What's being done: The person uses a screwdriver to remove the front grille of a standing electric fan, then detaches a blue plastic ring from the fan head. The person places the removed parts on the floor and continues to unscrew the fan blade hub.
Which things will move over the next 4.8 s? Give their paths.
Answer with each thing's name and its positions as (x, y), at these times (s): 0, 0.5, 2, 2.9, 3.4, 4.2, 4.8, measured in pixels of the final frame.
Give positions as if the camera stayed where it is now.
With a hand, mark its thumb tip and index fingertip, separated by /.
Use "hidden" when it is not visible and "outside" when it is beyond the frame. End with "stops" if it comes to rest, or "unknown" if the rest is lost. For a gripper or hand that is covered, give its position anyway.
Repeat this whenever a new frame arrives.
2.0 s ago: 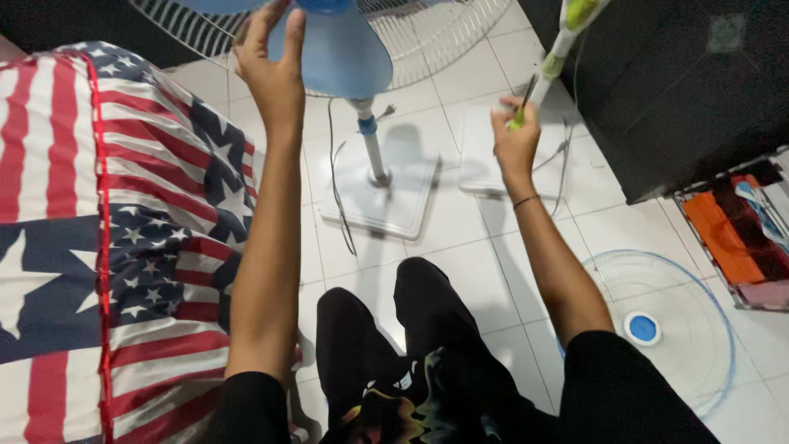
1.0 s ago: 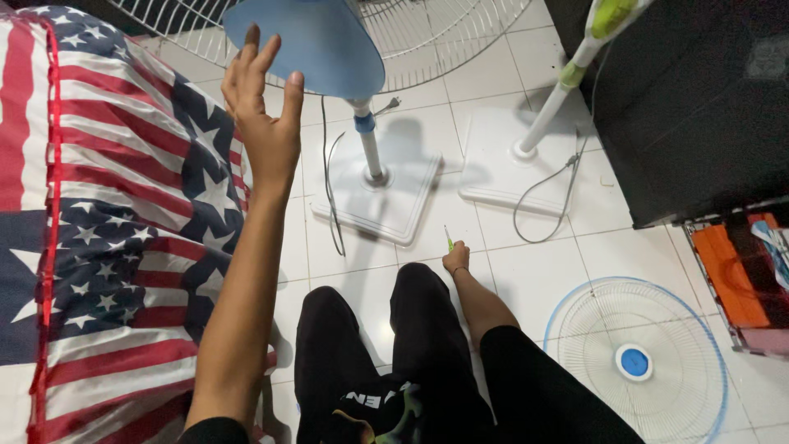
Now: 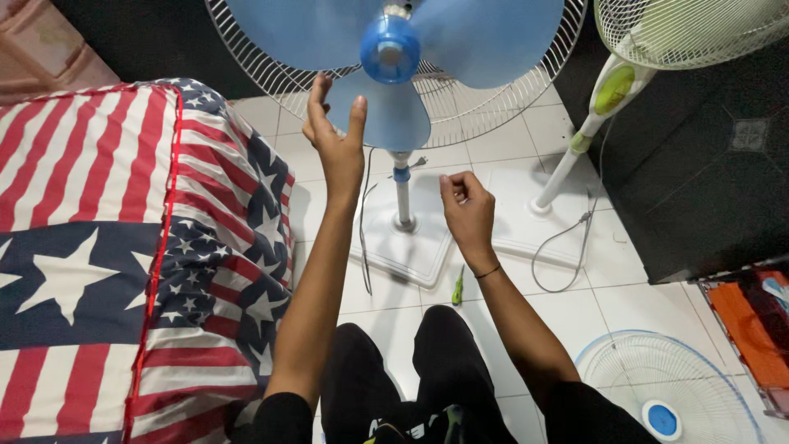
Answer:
blue three-blade fan propeller: (390, 43) (378, 26) (378, 26) (376, 10) stops
round blue blade hub cap: (390, 53) (390, 53) (390, 53) (371, 20) stops
left hand: (363, 102)/(324, 75) (317, 56)/(242, 41) (166, 39)/(204, 37) (366, 58)/(342, 38) (368, 54)/(345, 39) (368, 57)/(355, 40) (369, 56)/(353, 40)
right hand: (443, 180)/(447, 187) (376, 70)/(397, 58) outside (370, 41)/(377, 11) (369, 41)/(386, 17) (381, 50)/(384, 36) (384, 51)/(379, 29)

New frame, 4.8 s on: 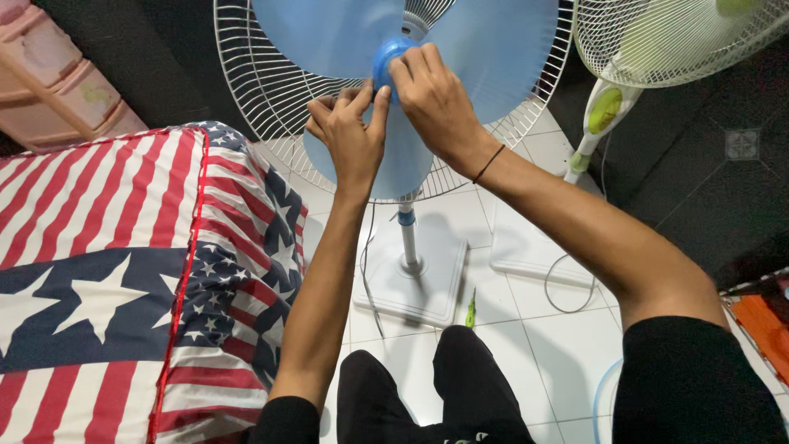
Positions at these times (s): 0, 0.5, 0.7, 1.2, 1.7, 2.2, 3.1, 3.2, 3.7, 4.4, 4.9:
right hand: (404, 88)/(400, 70) (396, 86)/(400, 74) (396, 82)/(400, 73) (399, 76)/(413, 64) (401, 78)/(420, 64) (404, 75)/(417, 71) (412, 84)/(414, 68) (411, 80)/(411, 65) (398, 74)/(413, 64) (401, 66)/(422, 61) (395, 75)/(415, 55)

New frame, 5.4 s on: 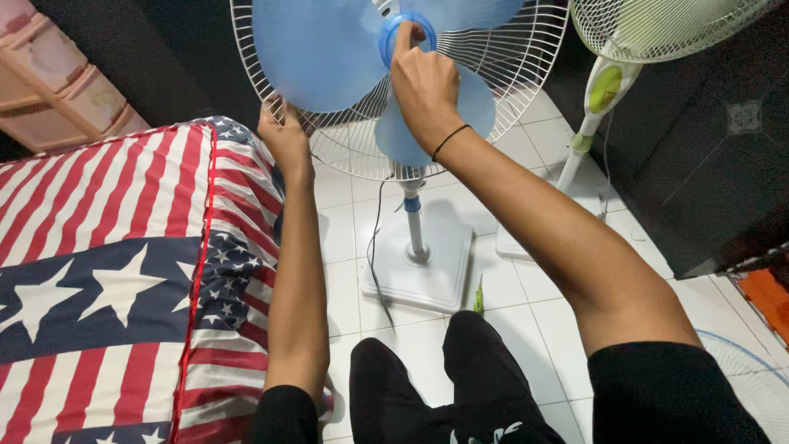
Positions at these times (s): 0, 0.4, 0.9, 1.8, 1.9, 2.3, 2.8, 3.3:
left hand: (291, 96)/(279, 90) (263, 119)/(263, 112) (309, 102)/(324, 112) (320, 108)/(328, 114) (321, 108)/(329, 113) (322, 109)/(330, 120) (328, 112)/(336, 123) (314, 112)/(296, 107)
right hand: (413, 56)/(422, 29) (419, 58)/(419, 30) (418, 54)/(423, 24) (416, 52)/(427, 32) (418, 50)/(429, 31) (403, 44)/(427, 36) (407, 42)/(430, 37) (459, 30)/(473, 25)

